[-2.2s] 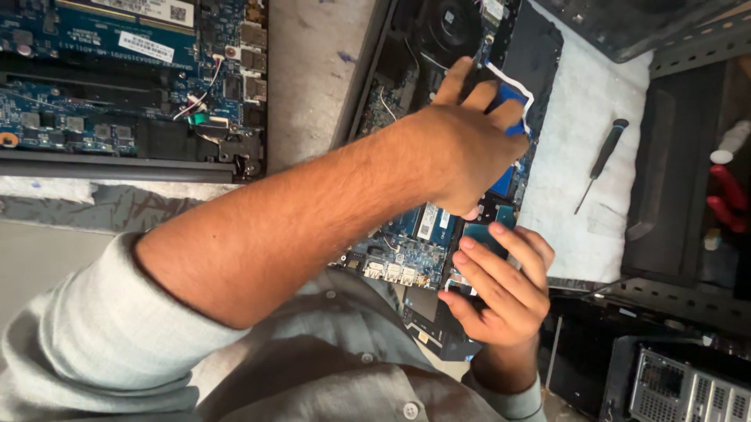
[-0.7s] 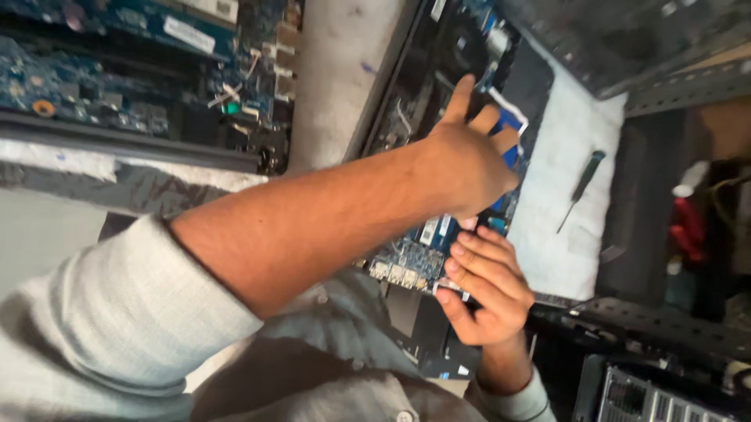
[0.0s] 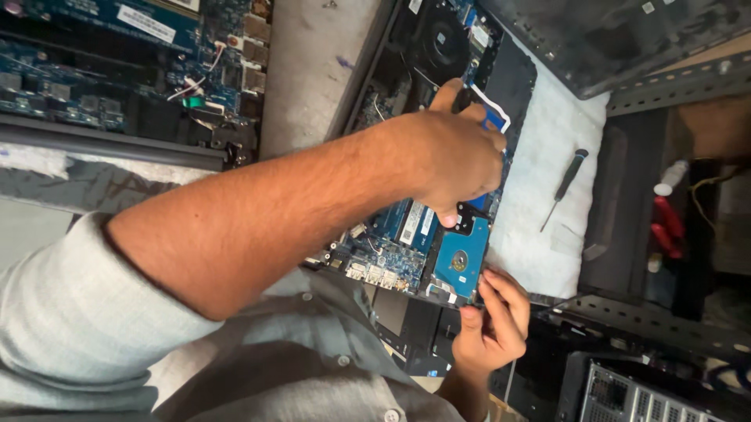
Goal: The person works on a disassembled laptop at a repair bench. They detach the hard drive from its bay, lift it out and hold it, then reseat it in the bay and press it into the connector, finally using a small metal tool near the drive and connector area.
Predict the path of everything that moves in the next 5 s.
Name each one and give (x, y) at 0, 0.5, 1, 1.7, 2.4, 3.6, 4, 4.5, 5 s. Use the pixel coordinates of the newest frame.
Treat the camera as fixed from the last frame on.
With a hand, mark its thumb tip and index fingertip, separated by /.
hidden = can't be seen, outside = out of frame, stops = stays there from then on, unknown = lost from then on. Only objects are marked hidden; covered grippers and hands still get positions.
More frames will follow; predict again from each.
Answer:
teal laptop hard drive: (461, 256) (463, 257) (460, 256) (456, 254) (424, 269) stops
left hand: (440, 225)/(460, 199) (441, 226)/(465, 200) (438, 223)/(451, 203) (437, 190)/(465, 195) (429, 260)/(451, 271) (417, 314)/(447, 307) (393, 329)/(444, 315) (392, 319)/(429, 311) (398, 320)/(444, 305)
right hand: (466, 303)/(485, 278) (472, 307)/(490, 284) (461, 307)/(480, 287) (458, 303)/(475, 287) (422, 309)/(445, 290) (406, 322)/(437, 301) (407, 322)/(437, 303) (405, 320)/(436, 299) (404, 312)/(435, 310)

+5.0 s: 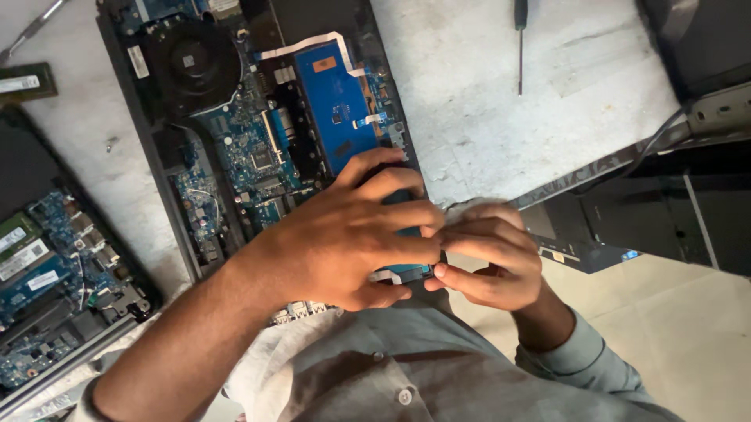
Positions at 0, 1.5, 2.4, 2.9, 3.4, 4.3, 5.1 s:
teal laptop hard drive: (401, 237) (406, 225) (408, 225) (407, 224) (403, 229) (393, 222) (401, 227)
left hand: (401, 299)/(433, 262) (414, 289)/(443, 258) (418, 282)/(444, 243) (418, 281)/(449, 245) (416, 281)/(436, 241) (390, 197)/(414, 182) (395, 202)/(393, 191)
right hand: (420, 280)/(438, 267) (446, 258)/(452, 252) (442, 256)/(456, 251) (441, 256)/(450, 250) (448, 251)/(450, 252) (434, 262)/(444, 252) (441, 252)/(445, 247)

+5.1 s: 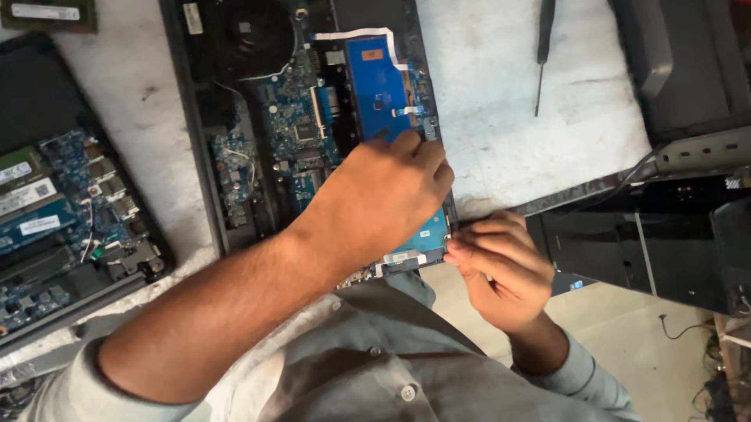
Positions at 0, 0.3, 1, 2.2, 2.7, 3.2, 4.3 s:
teal laptop hard drive: (415, 223) (417, 217) (422, 212) (421, 215) (423, 213) stops
left hand: (415, 199)/(414, 188) (419, 185)/(419, 176) (439, 220)/(427, 189) (443, 241)/(448, 231) (441, 247)/(443, 230) (444, 244)/(439, 230) (441, 243)/(447, 230)
right hand: (446, 251)/(454, 245) (454, 239)/(457, 237) (461, 251)/(469, 233) (456, 250)/(464, 243) (448, 253)/(468, 244) (447, 251)/(462, 246) (448, 260)/(466, 240)

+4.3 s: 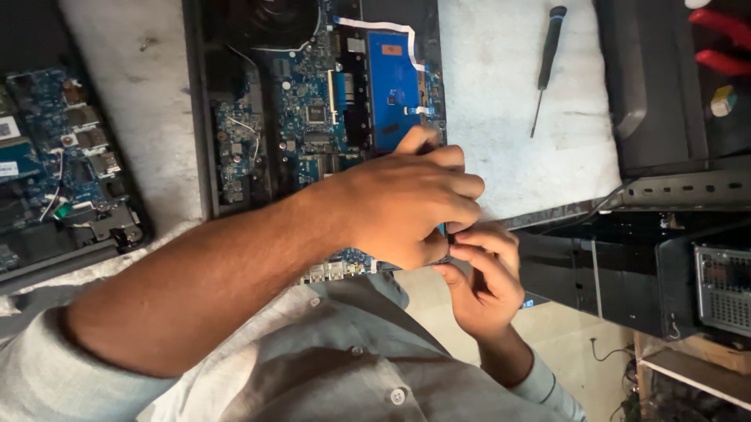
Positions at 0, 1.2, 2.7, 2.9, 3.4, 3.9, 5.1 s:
teal laptop hard drive: (418, 216) (415, 215) (395, 212) (396, 213) (410, 204) stops
left hand: (431, 248)/(440, 235) (439, 226)/(432, 228) (395, 187)/(427, 172) (396, 195)/(421, 182) (411, 191)/(418, 183) (422, 218)/(431, 202) (368, 228)/(443, 174)
right hand: (431, 266)/(452, 248) (438, 258)/(450, 242) (412, 263)/(427, 249) (419, 258)/(433, 245) (435, 248)/(449, 243) (440, 249)/(445, 231) (445, 249)/(442, 235)

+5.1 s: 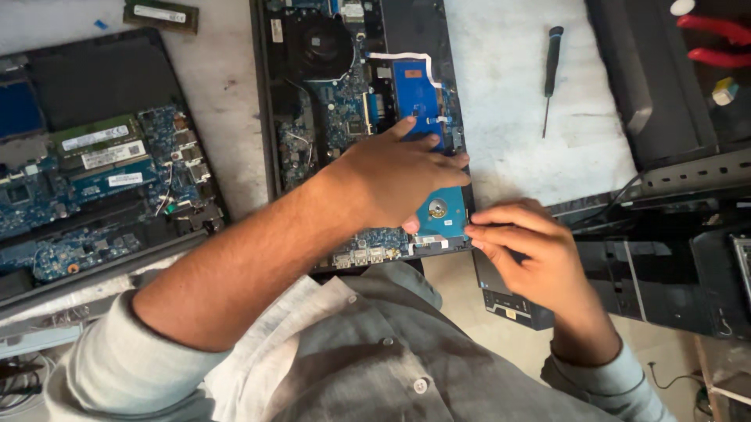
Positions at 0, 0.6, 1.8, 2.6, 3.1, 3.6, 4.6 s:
teal laptop hard drive: (438, 206) (447, 201) (443, 191) (457, 198) (447, 207) stops
left hand: (402, 230)/(467, 179) (442, 203)/(473, 181) (414, 162)/(418, 142) (425, 143)/(430, 122) (421, 246)/(406, 229) (423, 261)/(415, 222) (426, 263)/(424, 235)
right hand: (474, 244)/(469, 230) (418, 248)/(415, 239) (416, 244)/(415, 205) (449, 213)/(431, 186) (450, 164)/(434, 155) (441, 172)/(436, 158) (438, 180)/(425, 172)

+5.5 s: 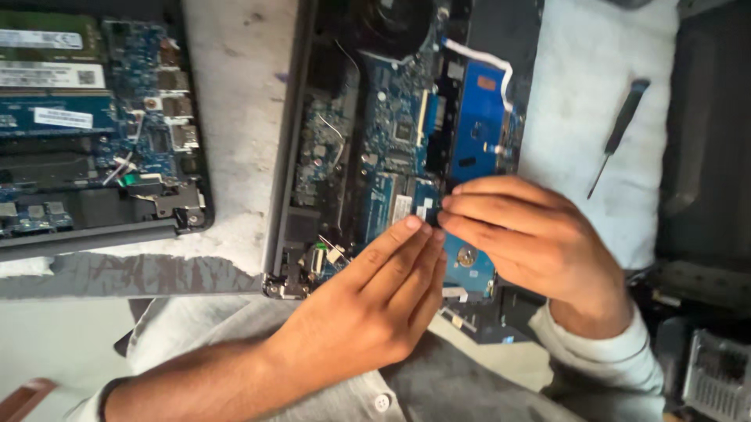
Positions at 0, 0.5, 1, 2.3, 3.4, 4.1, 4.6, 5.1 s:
teal laptop hard drive: (467, 252) (462, 253) (460, 252) (434, 242) (445, 241) (434, 240) (429, 237) (434, 234)
left hand: (409, 300)/(426, 253) (398, 301)/(417, 257) (389, 290)/(416, 249) (422, 301)/(434, 296) (433, 304)/(451, 294) (432, 302)/(436, 300) (430, 291)/(460, 262) (424, 184)/(418, 175)
right hand: (467, 232)/(449, 217) (469, 252)/(469, 245) (466, 242)/(448, 228) (464, 301)/(474, 290) (480, 294)/(483, 287) (457, 290)/(466, 288) (456, 293)/(469, 287) (457, 290)/(474, 281)

